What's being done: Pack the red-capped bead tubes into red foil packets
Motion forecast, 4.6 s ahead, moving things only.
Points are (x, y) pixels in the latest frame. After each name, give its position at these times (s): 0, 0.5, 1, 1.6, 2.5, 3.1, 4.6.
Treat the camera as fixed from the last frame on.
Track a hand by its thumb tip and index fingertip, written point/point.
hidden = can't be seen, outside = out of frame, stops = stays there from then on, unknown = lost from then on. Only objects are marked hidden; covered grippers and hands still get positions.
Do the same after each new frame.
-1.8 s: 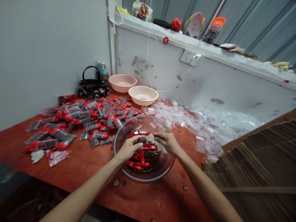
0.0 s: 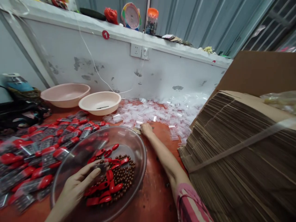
clear bead tube: (102, 166) (90, 166) (77, 169) (84, 173) (88, 179) (92, 178) (97, 173)
red tube cap: hidden hidden (99, 154) (95, 168) (88, 178) (94, 166) (98, 162)
left hand: (100, 171)/(102, 160) (88, 166)/(90, 156) (75, 169)/(80, 160) (80, 173)/(88, 165) (89, 180)/(95, 170) (92, 175)/(100, 163) (92, 173)/(100, 161)
right hand: (140, 128)/(141, 126) (125, 138)/(123, 138) (104, 153)/(102, 152) (94, 176)/(90, 164) (99, 179)/(78, 176) (101, 166)/(98, 156) (109, 149)/(99, 163)

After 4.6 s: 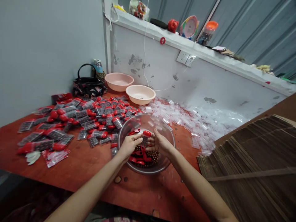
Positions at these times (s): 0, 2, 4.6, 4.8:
large clear plastic bowl: (146, 144) (152, 145) (136, 148) (136, 148)
clear bead tube: (145, 141) (117, 126) hidden hidden
red tube cap: (147, 134) (119, 122) hidden hidden
left hand: (145, 139)/(147, 134) (122, 124)/(119, 120) (148, 131)/(144, 125) (142, 133)/(141, 131)
right hand: (155, 128)/(145, 135) (168, 135)/(168, 132) (158, 136)/(155, 126) (153, 139)/(149, 130)

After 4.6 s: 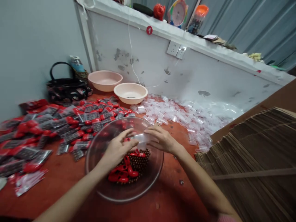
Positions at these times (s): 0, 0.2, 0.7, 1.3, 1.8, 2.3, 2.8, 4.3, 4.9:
clear bead tube: (140, 139) (136, 144) (124, 149) (136, 146) (132, 146) (116, 149) (106, 157) (110, 152) (118, 154)
red tube cap: hidden hidden hidden hidden hidden hidden hidden (138, 154) (128, 146)
left hand: (136, 140)/(133, 131) (130, 143)/(129, 139) (119, 149)/(122, 142) (97, 157)/(100, 147) (92, 159)/(98, 149) (93, 157)/(101, 147) (90, 160)/(96, 146) (111, 151)/(113, 146) (118, 153)/(120, 148)
right hand: (150, 142)/(145, 131) (143, 148)/(138, 138) (127, 156)/(124, 137) (138, 149)/(132, 142) (133, 143)/(134, 143) (119, 151)/(116, 151) (108, 165)/(104, 151) (142, 158)/(140, 156) (130, 151)/(127, 147)

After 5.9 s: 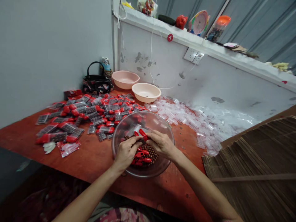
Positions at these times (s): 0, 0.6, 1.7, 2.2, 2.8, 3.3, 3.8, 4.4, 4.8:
clear bead tube: (140, 141) (139, 146) (142, 137) (107, 119) hidden hidden hidden hidden hidden
red tube cap: (143, 134) (142, 141) (142, 130) (108, 112) hidden hidden hidden hidden hidden
clear bead tube: (137, 128) (137, 128) (137, 128) (137, 128) (137, 128) (139, 129) (153, 139) (144, 152) (144, 145)
left hand: (141, 142)/(144, 137) (141, 146)/(146, 144) (141, 137)/(141, 133) (108, 117)/(105, 114) (119, 126)/(118, 118) (119, 140)/(114, 130) (120, 141)/(117, 131) (122, 140)/(120, 130) (127, 140)/(125, 127)
right hand: (148, 141)/(144, 136) (147, 146)/(142, 139) (141, 143)/(141, 125) (178, 123)/(178, 121) (177, 132)/(176, 131) (141, 128)/(136, 128) (154, 134)/(152, 134) (145, 152)/(142, 150) (146, 151)/(142, 143)

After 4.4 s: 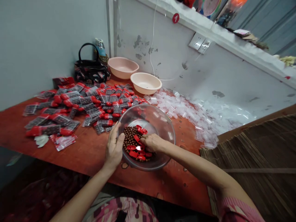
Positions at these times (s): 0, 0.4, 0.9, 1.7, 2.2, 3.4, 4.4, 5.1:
clear bead tube: (144, 146) (145, 139) (148, 135) (148, 133) (137, 126) (138, 130) (139, 132) (139, 130)
red tube cap: hidden hidden hidden hidden (142, 133) (149, 120) (145, 124) (151, 122)
left hand: (122, 134)/(120, 123) (128, 135)/(126, 121) (147, 138)/(150, 131) (146, 136)/(148, 131) (137, 128)/(137, 121) (136, 131)/(138, 126) (139, 133)/(142, 128) (139, 132)/(141, 126)
right hand: (145, 146)/(142, 143) (148, 146)/(144, 137) (153, 141)/(152, 128) (153, 138)/(151, 136) (145, 139)/(146, 134) (151, 129)/(149, 124) (151, 133)/(147, 125) (155, 129)/(151, 124)

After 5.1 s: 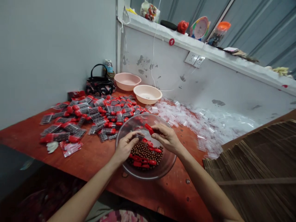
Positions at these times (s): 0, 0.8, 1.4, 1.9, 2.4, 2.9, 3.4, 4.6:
clear bead tube: (140, 137) (140, 139) (139, 140) (136, 136) (138, 139) (140, 139) (139, 145) (141, 138)
red tube cap: (149, 129) (145, 131) (140, 132) (143, 140) (148, 132) (141, 131) (141, 139) (142, 130)
left hand: (139, 139)/(141, 134) (138, 139)/(140, 134) (139, 141)/(141, 135) (137, 139)/(139, 133) (137, 139)/(139, 134) (139, 141)/(142, 136) (140, 146)/(146, 140) (141, 137)/(141, 131)
right hand: (153, 135)/(149, 131) (150, 137)/(146, 131) (146, 139)/(142, 133) (148, 145)/(144, 139) (151, 137)/(148, 131) (147, 138)/(145, 134) (145, 146)/(145, 144) (141, 143)/(143, 127)

